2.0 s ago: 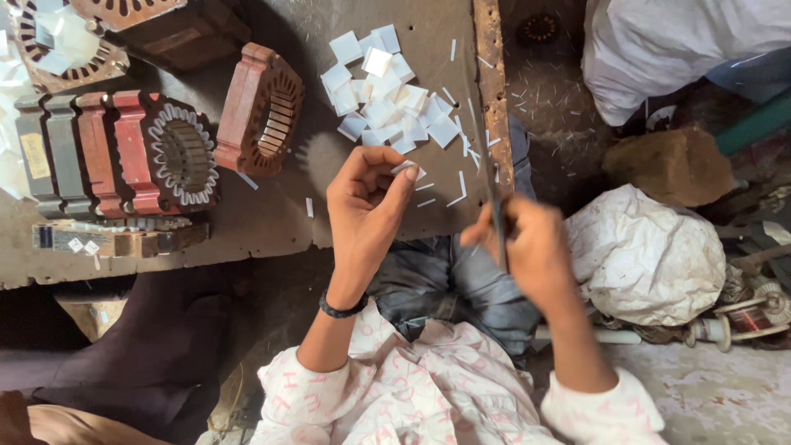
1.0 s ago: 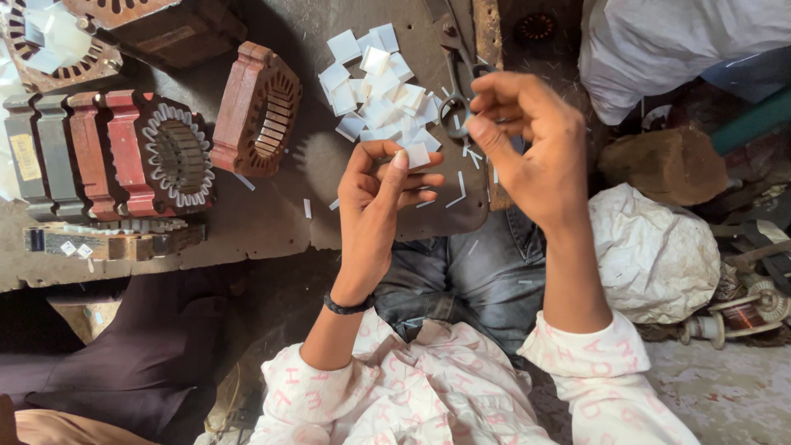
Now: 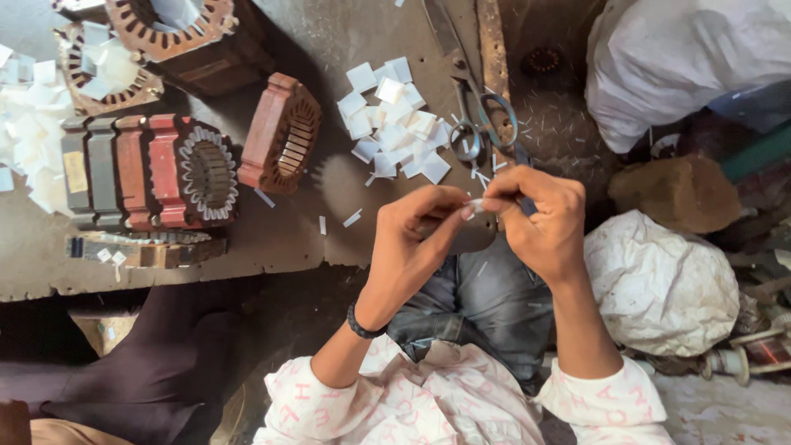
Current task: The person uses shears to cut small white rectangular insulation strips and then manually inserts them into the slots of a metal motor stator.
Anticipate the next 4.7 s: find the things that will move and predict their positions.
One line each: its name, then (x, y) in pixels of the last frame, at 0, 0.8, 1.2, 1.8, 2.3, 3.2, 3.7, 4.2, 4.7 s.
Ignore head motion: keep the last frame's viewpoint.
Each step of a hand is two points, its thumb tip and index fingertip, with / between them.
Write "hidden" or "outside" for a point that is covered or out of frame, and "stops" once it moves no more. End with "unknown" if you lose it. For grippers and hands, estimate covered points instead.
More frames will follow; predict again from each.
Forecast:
reddish-brown motor stator: (281, 133) (281, 133) (281, 133) (299, 171) (387, 229) (388, 222) stops
small white insulation piece: (477, 205) (475, 221) (437, 216) (429, 209) (429, 212) (405, 232) stops
left hand: (468, 212)/(465, 202) (447, 218)/(443, 202) (288, 152)/(228, 128) (312, 184)/(284, 158) (401, 237)/(377, 206) (356, 257)/(373, 200) (346, 252)/(369, 200) (356, 255)/(372, 201) (358, 256)/(375, 202)
right hand: (487, 196)/(494, 194) (480, 220)/(486, 208) (449, 218)/(452, 208) (439, 207)/(443, 203) (435, 212)/(443, 204) (416, 232)/(418, 224) (409, 236)/(413, 225) (415, 239)/(421, 229) (413, 236)/(418, 230)

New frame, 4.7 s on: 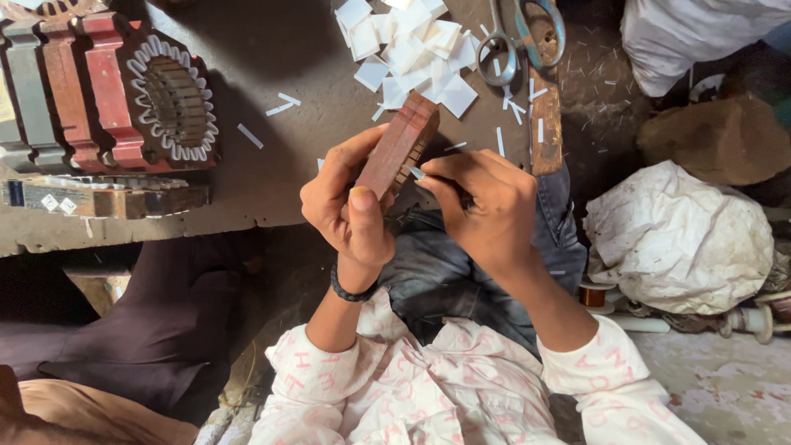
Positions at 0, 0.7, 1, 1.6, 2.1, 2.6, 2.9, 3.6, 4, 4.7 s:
metal shears with blue handles: (513, 15) (513, 15) (513, 15) (513, 15) (513, 15) (513, 15) (513, 15) outside (511, 11) (463, 185)
reddish-brown motor stator: (398, 151) (399, 158) (400, 158) (394, 137) (269, 32) stops
small white insulation piece: (457, 95) (457, 95) (457, 95) (457, 95) (457, 95) (449, 103) (444, 117) (420, 138) (418, 126) (412, 93)
left hand: (363, 188)/(380, 128) (381, 195)/(345, 106) (387, 195)/(348, 107) (356, 159)/(302, 110) (207, 30)/outside (259, 110)/(233, 92) (435, 144)/(422, 104) (416, 131)/(424, 116) (406, 125)/(418, 104) (409, 86)/(413, 52)
right hand: (425, 173)/(431, 164) (417, 158)/(451, 138) (418, 165)/(454, 143) (448, 103)/(469, 77) (437, 104)/(455, 100) (437, 110)/(460, 99) (448, 107)/(462, 103) (491, 55)/(519, 21) (531, 54)/(524, 77) (465, 285)/(475, 280)

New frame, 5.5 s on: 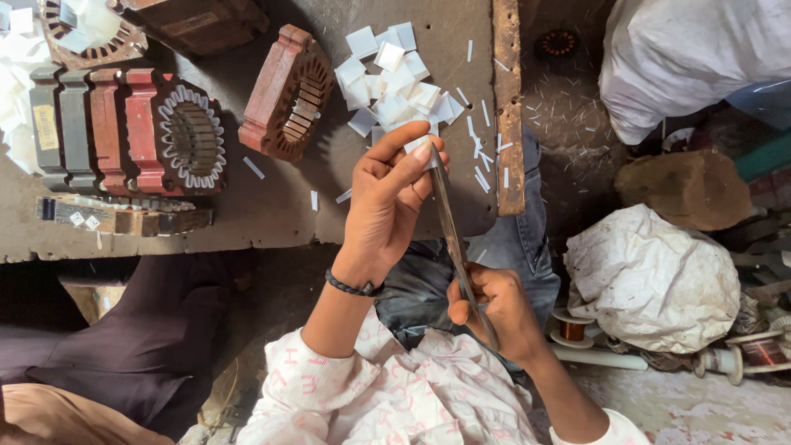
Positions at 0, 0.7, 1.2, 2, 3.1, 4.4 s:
metal shears with blue handles: (450, 232) (457, 230) (453, 229) (451, 239) (464, 71) (464, 90)
small white insulation piece: (420, 150) (423, 153) (413, 147) (423, 146) (422, 170) (473, 227)
left hand: (420, 153)/(427, 128) (413, 139)/(412, 136) (401, 146)/(413, 127) (421, 148)/(424, 124) (413, 177)/(415, 169) (465, 221)/(470, 219)
right hand: (454, 316)/(460, 307) (445, 295)/(458, 299) (450, 307)/(457, 297) (450, 312)/(454, 300) (469, 130)/(486, 105) (478, 223)/(480, 208)

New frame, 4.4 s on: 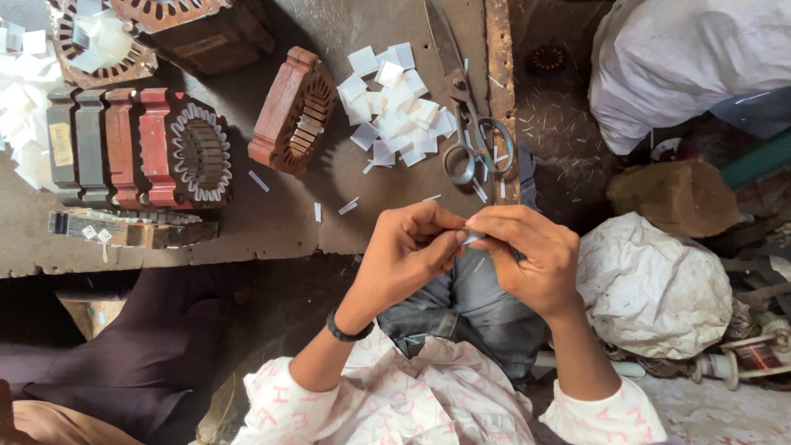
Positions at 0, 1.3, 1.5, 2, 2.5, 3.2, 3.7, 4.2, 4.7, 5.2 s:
reddish-brown motor stator: (293, 111) (371, 196) (374, 196) (378, 192) (393, 190) (396, 193) (395, 193) (298, 132) (269, 101) (255, 97)
small white insulation piece: (472, 236) (407, 229) (397, 218) (397, 211) (410, 221) (406, 215) hidden hidden hidden hidden
left hand: (465, 230)/(469, 229) (358, 183)/(341, 167) (360, 191)/(345, 175) (372, 200)/(360, 169) (404, 196)/(386, 173) (399, 199)/(388, 174) (392, 202)/(371, 162) (316, 112)/(293, 97) (258, 53)/(243, 72) (382, 165)/(378, 146)
right hand: (477, 233)/(479, 218) (416, 229)/(422, 223) (404, 217)/(409, 211) (406, 212)/(408, 204) (417, 221)/(420, 213) (414, 206)/(430, 197) (421, 204)/(441, 198) (425, 195)/(436, 193) stops

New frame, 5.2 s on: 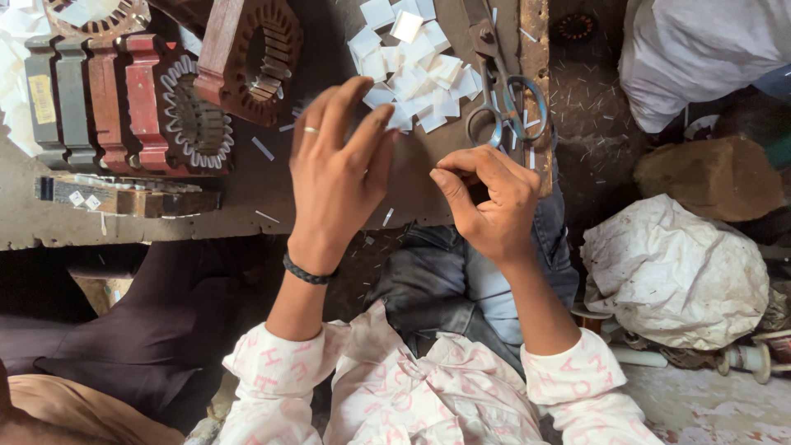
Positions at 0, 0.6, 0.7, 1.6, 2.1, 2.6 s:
metal shears with blue handles: (491, 52) (494, 50) (497, 44) (502, 48) (508, 110) (535, 179)
small white insulation piece: (400, 116) (400, 116) (400, 116) (397, 106) (385, 118) (436, 153)
left hand: (390, 131)/(386, 109) (407, 130)/(393, 103) (410, 124)/(398, 99) (398, 116)/(396, 89) (390, 122)/(394, 96) (440, 154)/(437, 135)
right hand: (438, 166)/(446, 165) (493, 114)/(525, 96) (492, 114)/(526, 87) (502, 111)/(522, 86) (503, 182)/(524, 166) (513, 257)/(508, 249)

